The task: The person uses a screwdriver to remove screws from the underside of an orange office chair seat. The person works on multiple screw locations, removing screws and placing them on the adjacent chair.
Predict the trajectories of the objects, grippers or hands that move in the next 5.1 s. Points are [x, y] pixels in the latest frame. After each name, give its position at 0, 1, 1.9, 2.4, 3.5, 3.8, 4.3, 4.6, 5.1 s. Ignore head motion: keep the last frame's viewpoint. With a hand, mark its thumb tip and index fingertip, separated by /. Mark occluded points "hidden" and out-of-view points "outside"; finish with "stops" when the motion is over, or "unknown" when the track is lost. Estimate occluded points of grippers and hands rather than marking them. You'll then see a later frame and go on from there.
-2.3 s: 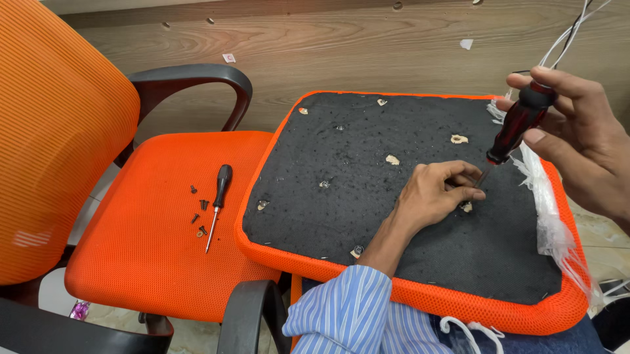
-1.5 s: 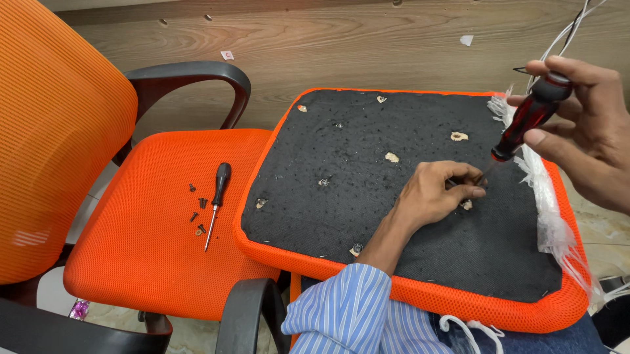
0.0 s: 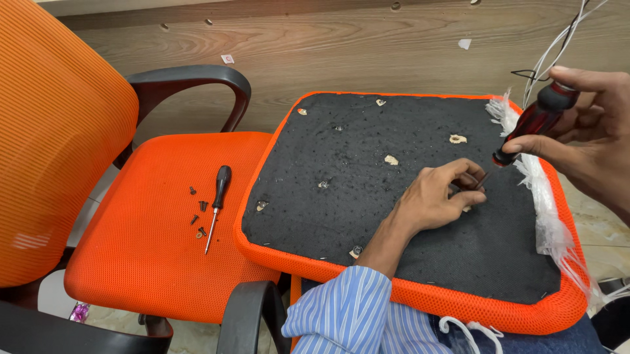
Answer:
right hand: [518, 136]/[555, 71] [509, 143]/[556, 66] [516, 140]/[560, 74] [529, 131]/[557, 66] [512, 142]/[560, 79] [528, 139]/[547, 89] [531, 142]/[565, 76] [526, 137]/[555, 78] [535, 132]/[553, 73]

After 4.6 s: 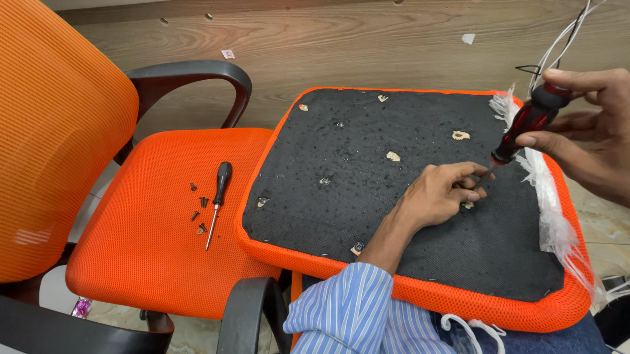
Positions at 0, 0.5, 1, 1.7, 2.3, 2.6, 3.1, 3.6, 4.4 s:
left hand: [477, 195]/[488, 177] [476, 195]/[486, 179] [489, 205]/[488, 182] [478, 197]/[493, 182] [473, 195]/[492, 173] [481, 203]/[487, 173] [473, 198]/[492, 170] stops
right hand: [528, 134]/[558, 74] [537, 128]/[556, 69] [527, 121]/[561, 64] [527, 133]/[557, 70] [540, 121]/[556, 75] [534, 119]/[568, 68] [524, 140]/[535, 78] [510, 148]/[546, 80] [516, 139]/[549, 79]

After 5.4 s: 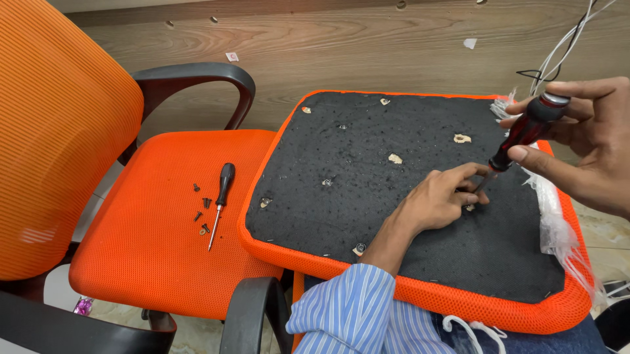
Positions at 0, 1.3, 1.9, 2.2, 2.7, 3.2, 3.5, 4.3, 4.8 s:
left hand: [474, 199]/[491, 176] [479, 200]/[490, 190] [476, 197]/[487, 194] [474, 198]/[487, 195] [474, 197]/[484, 198] [469, 196]/[487, 193] [472, 196]/[487, 195] [473, 196]/[483, 199] [479, 197]/[489, 195]
right hand: [522, 148]/[553, 86] [515, 149]/[551, 96] [514, 141]/[549, 88] [514, 149]/[539, 87] [503, 147]/[533, 85] [513, 143]/[548, 89] [516, 147]/[545, 91] [508, 143]/[541, 85] [514, 155]/[536, 93]

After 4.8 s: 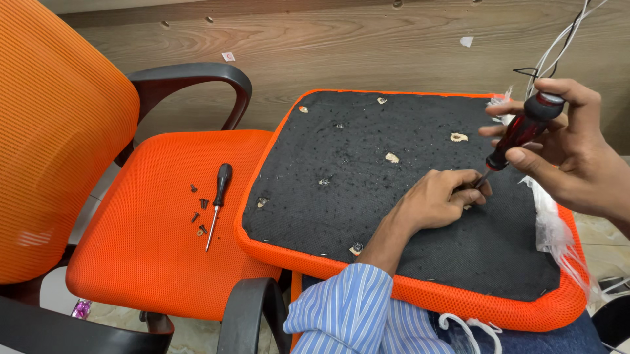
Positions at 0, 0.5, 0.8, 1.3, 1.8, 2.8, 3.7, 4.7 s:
red and black screwdriver: [515, 139] [518, 139] [521, 137] [525, 145] [525, 144] [534, 138] [529, 136] [508, 136]
left hand: [476, 195]/[486, 193] [480, 184]/[487, 190] [482, 184]/[483, 193] [480, 194]/[489, 193] [481, 196]/[487, 194] [482, 195]/[489, 191] [476, 204]/[488, 189] [475, 210]/[486, 194]
right hand: [510, 152]/[532, 90] [509, 153]/[538, 96] [506, 151]/[542, 90] [505, 152]/[546, 104] [506, 135]/[543, 108] [516, 126]/[552, 99] [528, 137]/[543, 89] [528, 141]/[540, 83]

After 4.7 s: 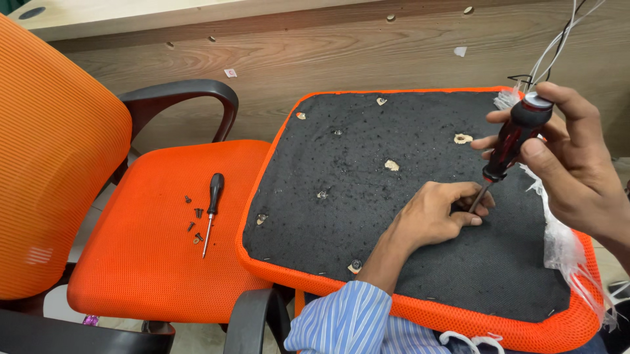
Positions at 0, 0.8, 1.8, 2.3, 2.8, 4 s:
red and black screwdriver: [507, 148] [516, 158] [519, 160] [517, 157] stops
right hand: [529, 152]/[539, 93] [508, 172]/[532, 112] [527, 150]/[545, 107] [531, 141]/[548, 102] [523, 152]/[533, 108] [500, 170]/[532, 106]

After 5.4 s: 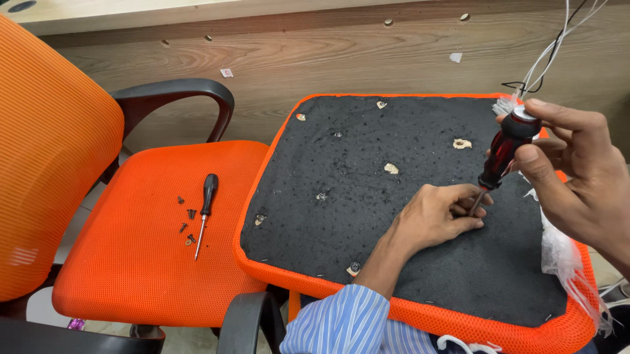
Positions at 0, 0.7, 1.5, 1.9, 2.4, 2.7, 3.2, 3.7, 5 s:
red and black screwdriver: [502, 155] [505, 154] [519, 159] [513, 154] [516, 158] [515, 159] [507, 160] [513, 162] [512, 157]
right hand: [518, 153]/[534, 108] [516, 154]/[543, 107] [524, 155]/[566, 111] [534, 144]/[550, 104] [521, 154]/[556, 106] [514, 158]/[551, 109] [516, 167]/[535, 119] [507, 168]/[537, 111] [548, 145]/[554, 109]

